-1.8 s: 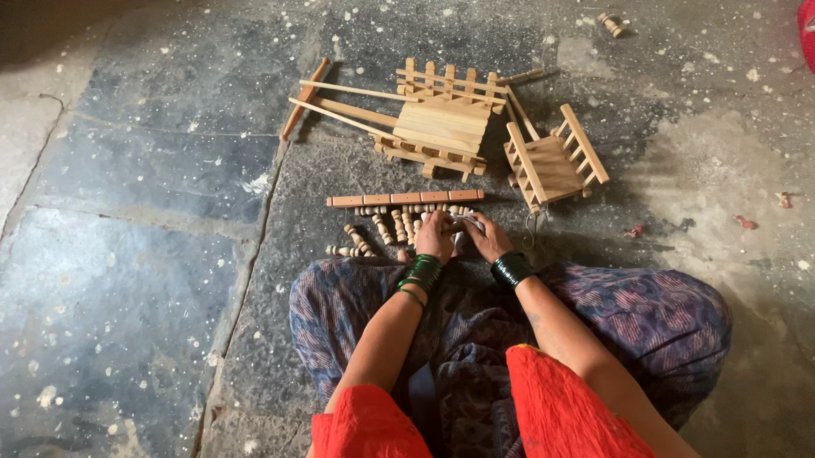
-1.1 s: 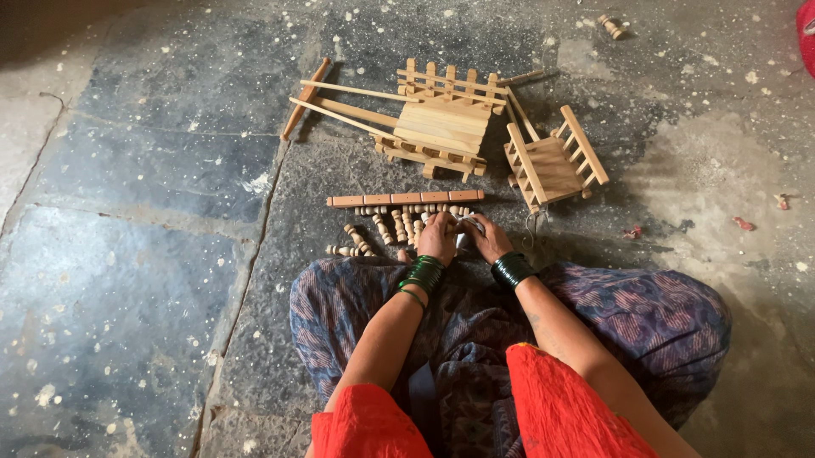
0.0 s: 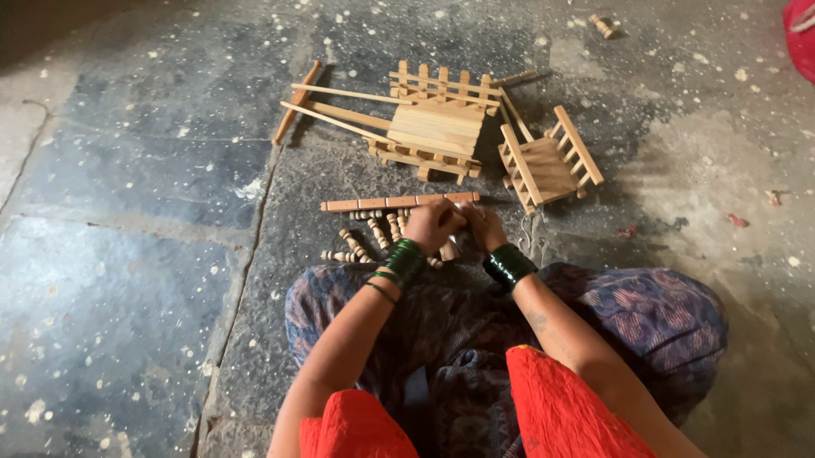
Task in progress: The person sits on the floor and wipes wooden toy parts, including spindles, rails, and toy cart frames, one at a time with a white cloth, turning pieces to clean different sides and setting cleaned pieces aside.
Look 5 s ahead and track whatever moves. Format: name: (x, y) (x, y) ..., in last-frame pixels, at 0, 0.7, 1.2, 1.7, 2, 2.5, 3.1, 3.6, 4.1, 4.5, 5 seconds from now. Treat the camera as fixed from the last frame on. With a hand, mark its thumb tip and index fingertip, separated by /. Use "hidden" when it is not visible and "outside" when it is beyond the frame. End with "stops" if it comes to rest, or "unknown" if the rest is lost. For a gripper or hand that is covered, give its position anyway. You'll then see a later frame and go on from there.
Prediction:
white cloth: (460, 229) (428, 192) (415, 189) (464, 163) (502, 148) (464, 169) (462, 186) (473, 180) (476, 181) (473, 184) (463, 198)
turned wooden spindle: hidden hidden hidden (456, 195) (450, 186) (455, 193) (452, 202) (461, 196) (466, 197) (465, 198) (471, 183)
left hand: (459, 221)/(455, 215) (427, 211)/(442, 207) (411, 206)/(427, 196) (448, 203)/(456, 184) (440, 194)/(453, 186) (445, 200)/(459, 192) (444, 197)/(463, 202) (450, 202)/(465, 211) (453, 201)/(470, 205) (454, 202)/(470, 209) (463, 213)/(459, 203)
right hand: (456, 192)/(454, 210) (426, 212)/(419, 187) (424, 211)/(412, 187) (471, 163)/(469, 158) (506, 140)/(508, 138) (463, 167)/(466, 159) (461, 185)/(464, 176) (471, 176)/(473, 168) (474, 177)/(476, 166) (472, 182)/(474, 173) (461, 198)/(464, 187)

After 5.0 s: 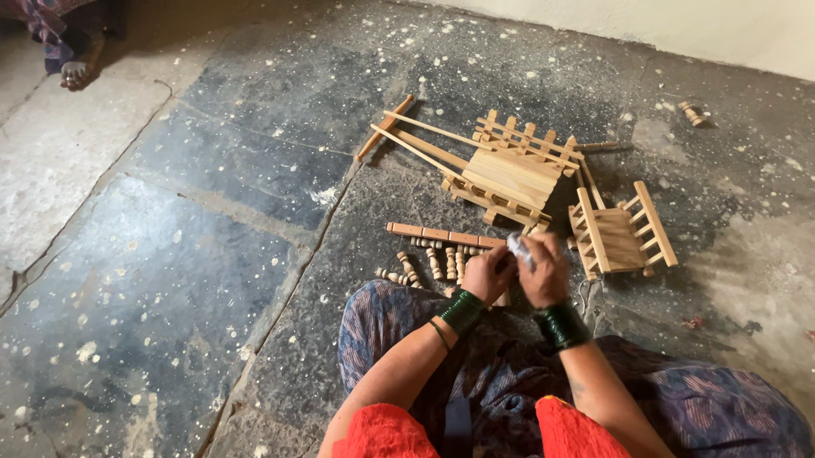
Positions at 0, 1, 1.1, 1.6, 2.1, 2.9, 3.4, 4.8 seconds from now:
white cloth: (520, 248) (491, 258) (503, 254) (510, 243) (506, 250) (510, 254) (598, 219) (533, 306)
turned wooden spindle: (530, 235) (506, 241) (510, 237) (511, 243) (507, 236) (490, 267) (496, 275) hidden
small wooden toy cart with dowel railings: (618, 238) (618, 238) (618, 238) (618, 238) (618, 238) (618, 238) (620, 232) (512, 249)
left hand: (516, 263)/(513, 251) (482, 250)/(501, 254) (485, 247)/(502, 265) (489, 245)/(503, 266) (496, 252)/(500, 256) (496, 279)/(483, 266) (493, 279)/(484, 265) (455, 233)/(458, 218)
right hand: (517, 247)/(523, 238) (493, 256)/(495, 246) (501, 249)/(503, 239) (511, 242)/(513, 235) (509, 249)/(508, 239) (500, 258)/(507, 242) (581, 211)/(612, 198) (533, 301)/(530, 291)

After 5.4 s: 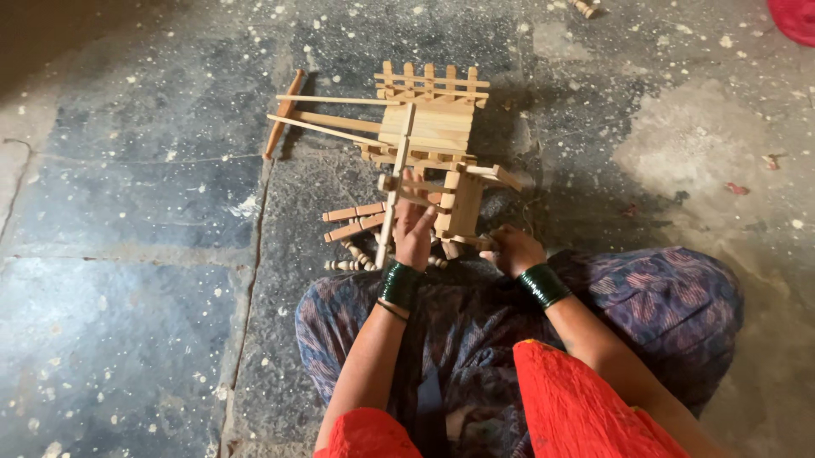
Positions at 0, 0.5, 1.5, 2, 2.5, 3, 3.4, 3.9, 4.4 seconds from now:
white cloth: (490, 244) (504, 231) (461, 134) (433, 190) (583, 91) (499, 146) (563, 143) (527, 202) (452, 243)
small wooden toy cart with dowel railings: (458, 206) (457, 214) (463, 220) (466, 223) (468, 217) (473, 219) (492, 220) (479, 204) (461, 217)
left hand: (433, 210)/(404, 173) (424, 203)/(414, 179) (462, 215)/(460, 191) (448, 206)/(459, 192) (453, 216)/(451, 191) (467, 224)/(463, 203) (473, 221)/(448, 182) (438, 216)/(418, 174) (398, 234)/(413, 175)
right hand: (483, 253)/(491, 238) (506, 245)/(502, 232) (459, 130)/(450, 119) (440, 203)/(418, 167) (593, 73)/(590, 62) (526, 125)/(491, 117) (545, 141)/(548, 130) (513, 188)/(519, 186) (435, 263)/(442, 229)

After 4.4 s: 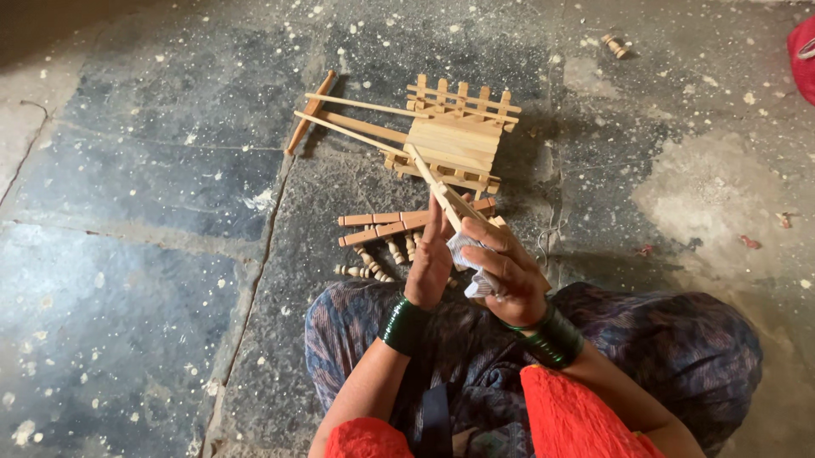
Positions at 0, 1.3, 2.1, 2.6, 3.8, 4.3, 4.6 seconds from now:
white cloth: (475, 263) (518, 202) (569, 181) (509, 180) (484, 180) (507, 197) (473, 174)
small wooden toy cart with dowel railings: (488, 239) (506, 224) (517, 223) (517, 220) (503, 223) stops
left hand: (419, 248)/(437, 190) (435, 250)/(446, 202) (428, 228)/(425, 194) (425, 226)/(429, 191) (424, 215)/(427, 185) stops
right hand: (454, 281)/(467, 249) (500, 194)/(517, 186) (568, 195)/(568, 154) (508, 177)/(517, 161) (485, 192)/(498, 167) (514, 201)/(511, 184) (469, 190)/(472, 170)

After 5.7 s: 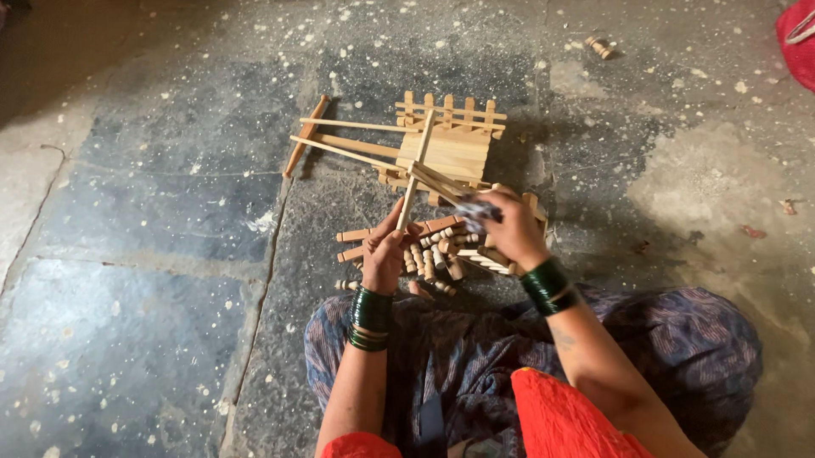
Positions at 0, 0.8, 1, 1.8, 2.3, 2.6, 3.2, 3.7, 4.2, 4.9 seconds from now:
white cloth: (478, 212) (445, 108) (437, 129) (454, 179) (475, 208) (482, 221) (487, 219) (491, 231) (546, 220) (535, 216)
left hand: (399, 231)/(403, 201) (409, 242)/(413, 205) (409, 243)/(414, 206) (414, 248)/(419, 211) (409, 241)/(412, 205) (412, 239)/(416, 204) (410, 236)/(414, 201) (406, 237)/(412, 203) (408, 236)/(414, 201) (394, 236)/(400, 203)
right hand: (473, 216)/(472, 203) (446, 121)/(443, 102) (434, 141)/(433, 123) (453, 191)/(449, 181) (469, 212)/(469, 201) (473, 232)/(466, 229) (491, 225)/(485, 205) (499, 238)/(489, 222) (542, 223)/(539, 209) (533, 224)/(534, 206)

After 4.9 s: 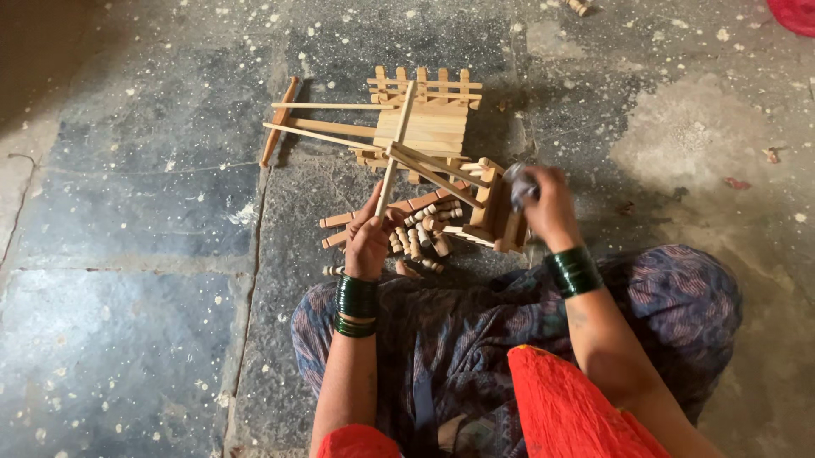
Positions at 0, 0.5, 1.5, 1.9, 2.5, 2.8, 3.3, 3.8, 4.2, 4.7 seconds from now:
white cloth: (520, 186) (490, 229) (458, 172) (478, 183) (456, 202) (532, 157) (503, 214) (517, 171) (540, 181) (539, 201)
left hand: (378, 218)/(381, 184) (378, 216)/(382, 182) (386, 224)/(390, 187) (383, 221)/(388, 185) (379, 219)/(383, 184) (387, 223)/(388, 186) (387, 223)/(389, 185) (386, 226)/(390, 187) (374, 225)/(391, 186) (405, 217)/(404, 194)
right hand: (518, 194)/(518, 176) (486, 241)/(480, 225) (456, 179)/(452, 160) (475, 184)/(466, 169) (453, 207)/(454, 183) (526, 166)/(531, 148) (506, 218)/(508, 202) (521, 188)/(522, 166) (526, 192)/(534, 173) (526, 200)/(546, 190)

